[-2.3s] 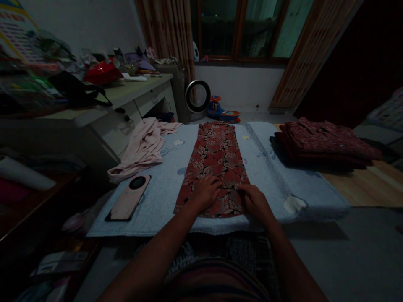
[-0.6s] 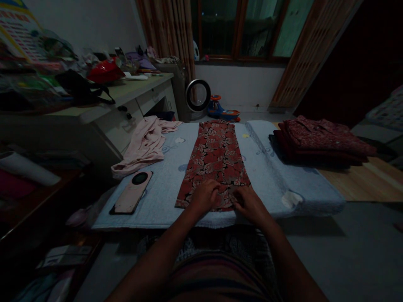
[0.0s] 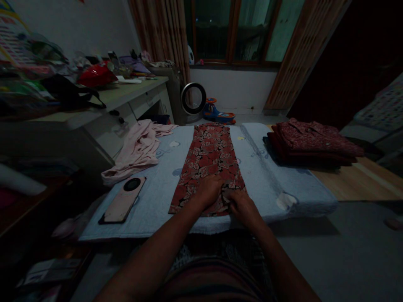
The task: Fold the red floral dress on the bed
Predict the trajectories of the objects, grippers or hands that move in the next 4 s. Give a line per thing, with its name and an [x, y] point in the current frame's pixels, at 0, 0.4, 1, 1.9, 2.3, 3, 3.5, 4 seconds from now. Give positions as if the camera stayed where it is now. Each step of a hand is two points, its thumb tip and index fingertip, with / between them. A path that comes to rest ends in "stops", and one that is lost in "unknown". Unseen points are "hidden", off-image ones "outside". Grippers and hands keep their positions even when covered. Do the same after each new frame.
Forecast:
left hand: [220, 187]/[223, 186] [220, 181]/[224, 180] [223, 190]/[226, 187] [219, 204]/[226, 198] [221, 194]/[227, 194] [225, 204]/[232, 202] [221, 207]/[238, 201] [226, 202]/[235, 199]
right hand: [233, 203]/[226, 201] [231, 203]/[224, 202] [227, 207]/[220, 204] [241, 193]/[241, 187] [242, 194]/[242, 187] [244, 194]/[243, 187] [248, 194]/[243, 188] [246, 197]/[244, 189]

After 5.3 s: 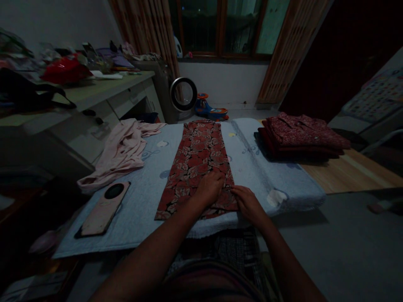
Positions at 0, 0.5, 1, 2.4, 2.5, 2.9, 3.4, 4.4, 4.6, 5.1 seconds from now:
left hand: [221, 185]/[224, 185] [224, 204]/[227, 201] [212, 212]/[217, 209] [195, 220]/[202, 208] [195, 220]/[201, 209] [190, 218]/[199, 203] [184, 221]/[192, 210] [197, 212]/[202, 205] [197, 212]/[203, 204] [192, 212]/[198, 206]
right hand: [237, 197]/[228, 192] [242, 207]/[232, 204] [239, 202]/[231, 200] [216, 207]/[210, 203] [215, 204]/[211, 205] [216, 213]/[210, 206] [215, 216]/[210, 209] [205, 213]/[208, 209] [204, 212]/[203, 206] [201, 206]/[198, 202]

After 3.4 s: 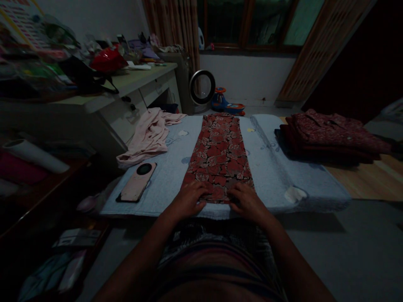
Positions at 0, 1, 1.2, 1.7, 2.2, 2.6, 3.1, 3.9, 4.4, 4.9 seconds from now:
red floral dress: [219, 155] [220, 154] [220, 154] [220, 154] [221, 152] [221, 147] [220, 148] [220, 150] [219, 155] [220, 154]
left hand: [204, 203]/[211, 194] [215, 197]/[220, 191] [215, 196]/[221, 191] [210, 196]/[216, 191] [193, 192]/[203, 184] [189, 181]/[201, 175] [184, 183]/[198, 176] [193, 188]/[207, 178] [194, 197]/[204, 192] [207, 191]/[212, 188]
right hand: [232, 203]/[228, 196] [222, 198]/[225, 195] [221, 197]/[221, 192] [218, 192]/[216, 189] [224, 187]/[218, 184] [224, 175]/[221, 175] [225, 182]/[221, 180] [226, 185]/[219, 183] [232, 200]/[227, 190] [229, 193]/[225, 192]

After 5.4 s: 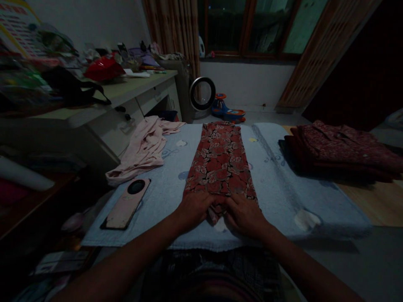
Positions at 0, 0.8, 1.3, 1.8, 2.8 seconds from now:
red floral dress: [220, 168] [220, 161] [222, 152] stops
right hand: [230, 211]/[227, 207] [232, 189]/[226, 186] [231, 158]/[225, 158] [231, 156]/[230, 156] [228, 149]/[227, 150]

